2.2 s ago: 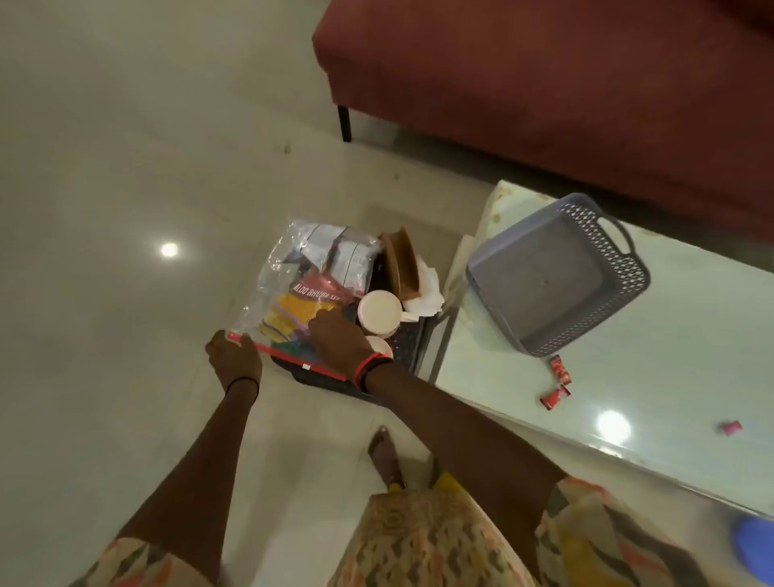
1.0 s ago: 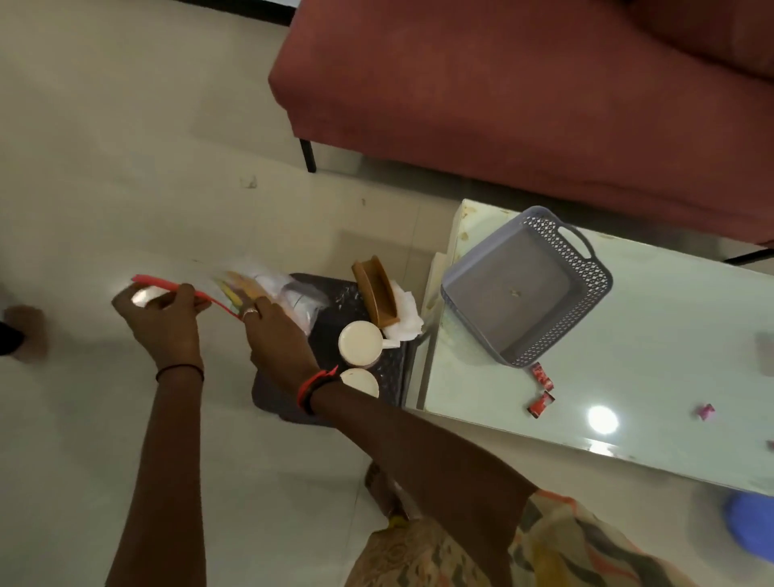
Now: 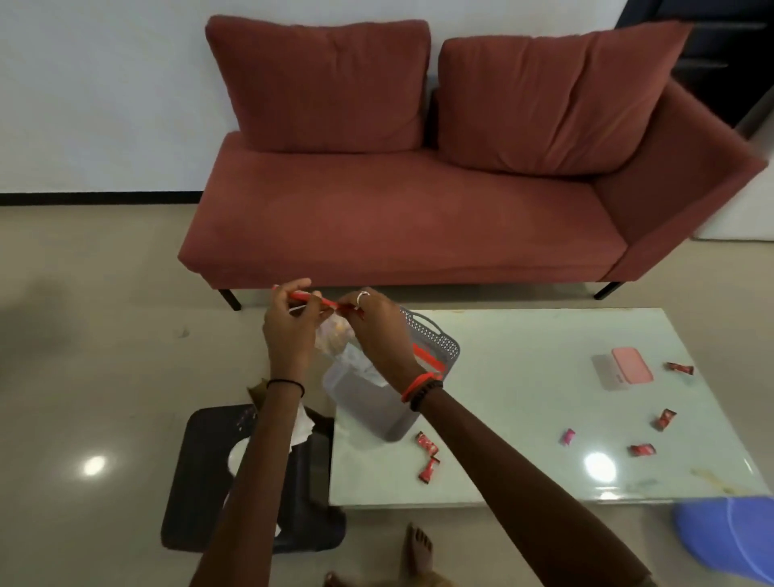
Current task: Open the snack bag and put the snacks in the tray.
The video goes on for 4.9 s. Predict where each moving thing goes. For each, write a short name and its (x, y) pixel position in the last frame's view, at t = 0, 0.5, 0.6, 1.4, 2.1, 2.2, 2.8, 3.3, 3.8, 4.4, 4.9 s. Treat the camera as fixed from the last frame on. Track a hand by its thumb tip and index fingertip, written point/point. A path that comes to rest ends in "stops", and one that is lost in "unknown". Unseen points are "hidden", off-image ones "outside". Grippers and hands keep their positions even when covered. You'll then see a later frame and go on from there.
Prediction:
clear zip bag with red seal: (348, 343) (450, 361) (453, 363) (433, 366) (461, 387) (468, 390) (456, 394) (460, 393) (448, 404) (451, 400) (448, 378)
yellow and red aloo bhujia packet: (317, 401) (430, 378) (431, 382) (402, 393) (421, 402) (424, 404) (440, 412) hidden hidden hidden (442, 357)
yellow and green moong dal packet: (316, 395) (480, 384) (484, 384) (458, 388) (494, 399) (493, 403) (486, 403) (489, 399) (480, 396) hidden hidden
left hand: (318, 296)/(310, 282) (412, 318)/(413, 311) (417, 321)/(417, 315) (386, 317)/(380, 312) (467, 349)/(466, 338) (492, 355)/(483, 344) (441, 366)/(433, 359) (437, 362)/(439, 362) (459, 365)/(456, 362) (452, 350)/(449, 345) (408, 330)/(407, 334)
right hand: (347, 308)/(339, 307) (462, 328)/(458, 321) (470, 331)/(465, 324) (500, 337)/(496, 326) (484, 351)/(493, 326) (486, 352)/(496, 327) (504, 351)/(512, 329) (492, 352)/(487, 336) (483, 349)/(477, 338) (463, 346)/(455, 351) (494, 334)/(493, 338)

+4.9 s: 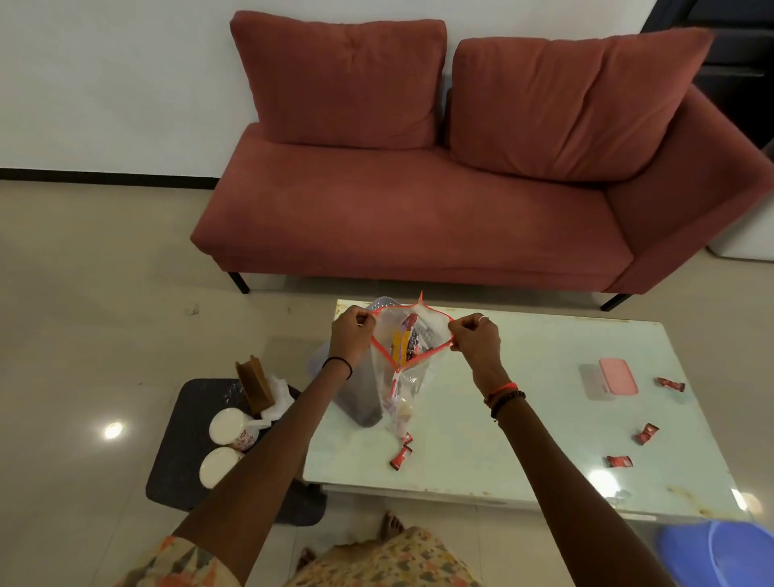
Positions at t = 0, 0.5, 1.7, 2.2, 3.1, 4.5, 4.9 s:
clear zip bag with red seal: (405, 366) (402, 366) (350, 330) (338, 291) (341, 317) (348, 324) (334, 314)
yellow and red aloo bhujia packet: (402, 345) (403, 345) (376, 318) (446, 328) (417, 342) (425, 347) (425, 347)
white snack packet with black trim: hidden hidden hidden (319, 268) (326, 289) (343, 291) (342, 264)
yellow and green moong dal packet: hidden hidden hidden (336, 293) (341, 317) hidden (331, 311)
left hand: (371, 316)/(371, 321) (391, 317)/(387, 323) (339, 281)/(334, 288) (320, 264)/(318, 270) (327, 297)/(324, 299) (338, 295)/(335, 298) (320, 285)/(317, 290)
right hand: (454, 328)/(454, 331) (446, 322)/(452, 320) (378, 292)/(382, 288) (435, 314)/(440, 309) (401, 294)/(402, 294) (355, 307)/(354, 305) (370, 271)/(368, 268)

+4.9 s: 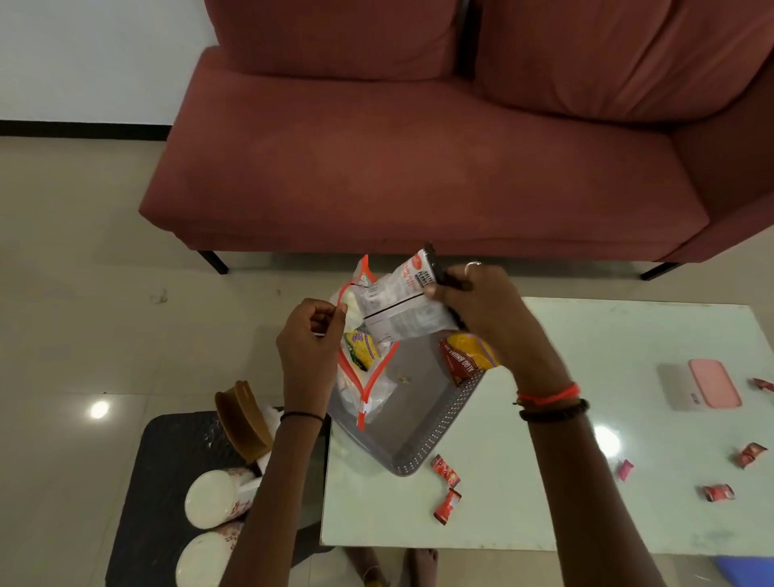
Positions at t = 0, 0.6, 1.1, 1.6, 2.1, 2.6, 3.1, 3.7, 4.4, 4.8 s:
clear zip bag with red seal: (365, 353) (344, 338) (331, 331) (339, 332) (343, 334) (346, 336) (354, 348) (457, 417) (392, 397) (365, 358)
yellow and red aloo bhujia packet: (468, 356) (468, 356) (468, 356) (468, 356) (461, 350) (458, 334) (464, 333) (475, 331) stops
white snack packet with black trim: (405, 303) (430, 304) (427, 312) (428, 304) stops
yellow and green moong dal packet: (360, 349) (338, 339) (330, 329) (334, 328) (338, 330) (342, 332) (353, 342) (386, 354) (432, 370) (477, 328)
left hand: (339, 307)/(334, 314) (317, 311)/(310, 314) (306, 303)/(301, 305) (314, 307)/(309, 308) (318, 307)/(313, 308) (321, 308)/(315, 309) (334, 323)/(328, 324) (433, 381)/(426, 384) (367, 346)/(360, 351) (334, 328)/(328, 331)
right hand: (429, 287)/(421, 279) (447, 291)/(446, 288) (445, 302)/(445, 301) (449, 292)/(453, 291) (482, 338)/(480, 332) (476, 320)/(471, 312) (372, 322)/(371, 329) (425, 382)/(429, 377) (465, 358)/(460, 335) (494, 323)/(490, 307)

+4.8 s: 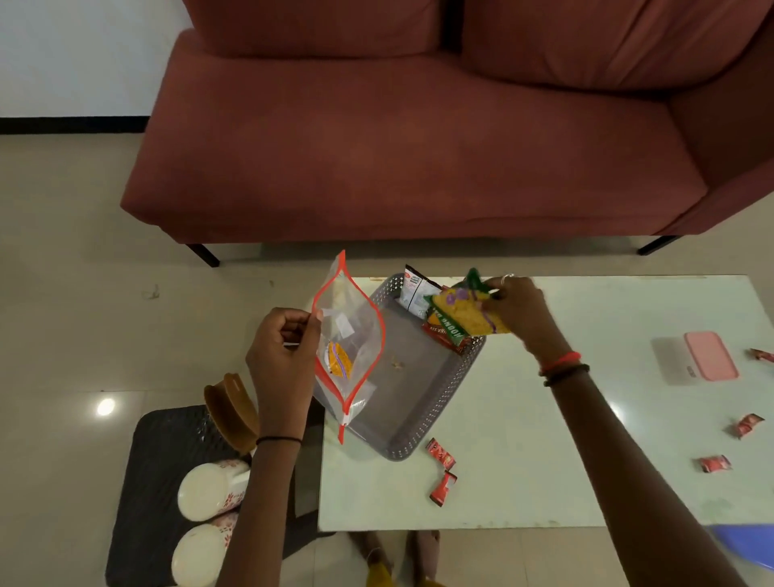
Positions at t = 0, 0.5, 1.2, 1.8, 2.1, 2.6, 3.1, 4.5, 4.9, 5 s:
clear zip bag with red seal: (346, 345) (337, 342) (352, 352) (442, 389) (441, 396) (389, 365) (368, 347) (274, 325) (273, 332) (274, 335)
yellow and green moong dal packet: (466, 310) (444, 334) (455, 339) stops
white snack packet with red trim: (339, 359) (343, 355) (347, 364) (359, 358) (364, 356) (374, 351) (370, 331) hidden (408, 310) (407, 310)
left hand: (312, 315)/(307, 318) (306, 313)/(300, 317) (326, 329)/(320, 332) (417, 374)/(410, 377) (407, 371)/(399, 372) (354, 321)/(348, 326) (314, 295)/(308, 302) (232, 293)/(230, 298) (240, 301)/(237, 305) (244, 303)/(239, 308)
right hand: (482, 305)/(478, 288) (465, 324)/(456, 319) (404, 279)/(402, 301) (403, 371)/(405, 368) (394, 376)/(397, 377) (394, 349)/(391, 342) (375, 331)/(377, 317) unknown

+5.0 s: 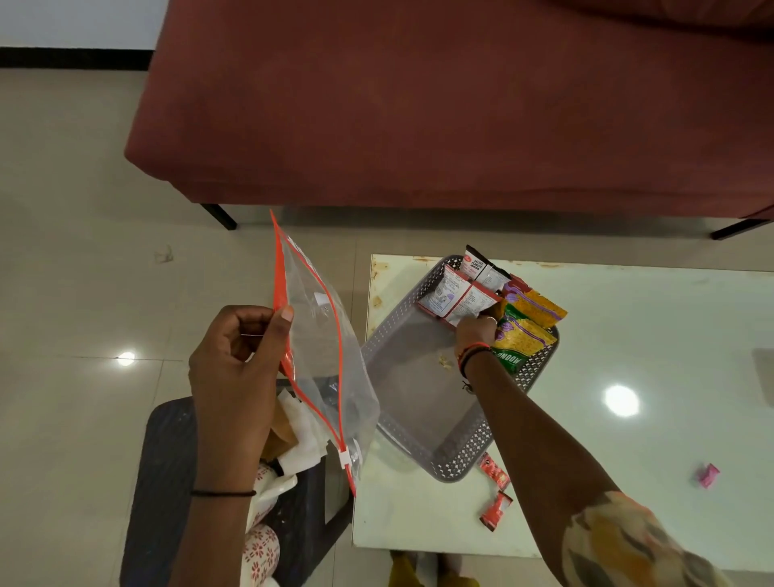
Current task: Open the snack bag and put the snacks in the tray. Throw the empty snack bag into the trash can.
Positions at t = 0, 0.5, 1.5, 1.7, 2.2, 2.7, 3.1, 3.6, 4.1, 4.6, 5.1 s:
clear zip bag with red seal: (324, 355) (348, 361) (486, 460) (509, 494) outside outside outside outside outside outside outside
left hand: (283, 310)/(276, 314) (293, 322)/(288, 325) (447, 488)/(435, 484) (515, 559)/(480, 510) outside outside outside outside outside outside outside

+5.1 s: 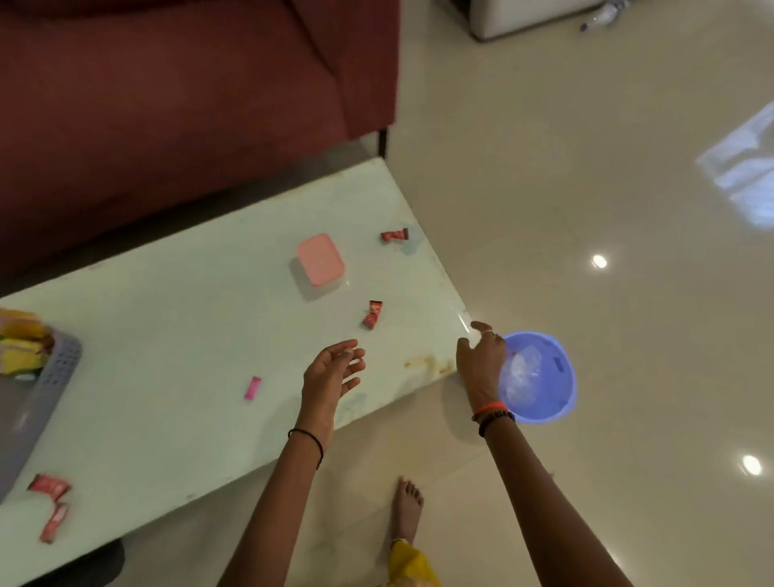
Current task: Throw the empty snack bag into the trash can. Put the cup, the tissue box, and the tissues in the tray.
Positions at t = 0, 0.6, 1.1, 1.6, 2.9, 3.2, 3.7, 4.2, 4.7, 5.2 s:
left hand: (343, 356)/(351, 348) outside outside outside outside outside outside outside outside outside
right hand: (461, 345)/(467, 327) (124, 462)/(130, 436) outside outside outside outside outside outside outside outside

